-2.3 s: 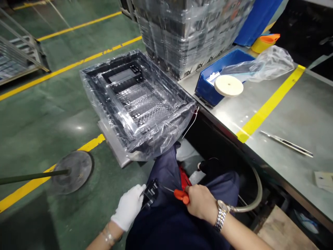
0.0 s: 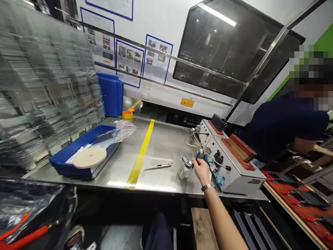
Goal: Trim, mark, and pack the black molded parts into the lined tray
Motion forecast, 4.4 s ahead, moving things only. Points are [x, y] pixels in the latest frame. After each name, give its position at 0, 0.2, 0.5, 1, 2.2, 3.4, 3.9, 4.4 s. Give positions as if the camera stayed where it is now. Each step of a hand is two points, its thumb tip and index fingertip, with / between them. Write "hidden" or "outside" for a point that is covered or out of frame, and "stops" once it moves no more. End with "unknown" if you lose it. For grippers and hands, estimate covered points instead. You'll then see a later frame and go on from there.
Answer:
blue marker pen: [198, 156] [203, 164] outside outside outside outside outside outside
right hand: [195, 157]/[196, 159] [196, 163]/[196, 164] outside outside outside outside outside outside

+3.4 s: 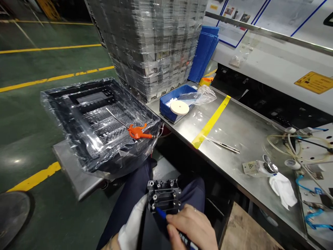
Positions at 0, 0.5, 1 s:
blue marker pen: [177, 231] [190, 227] [202, 225]
right hand: [174, 221]/[168, 222] [186, 217]/[182, 218] [192, 211]/[188, 208]

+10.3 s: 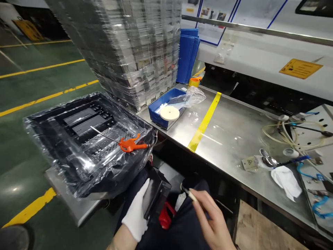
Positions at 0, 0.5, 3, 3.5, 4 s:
black molded part: [155, 196] hidden [170, 240] [167, 244] [164, 247]
slim silver utility knife: [190, 195] [198, 196] [177, 209] [179, 240] [178, 228]
right hand: [194, 203]/[189, 192] [200, 206]/[194, 203] [190, 220]/[182, 217] [187, 242]/[179, 237] [188, 233]/[178, 225]

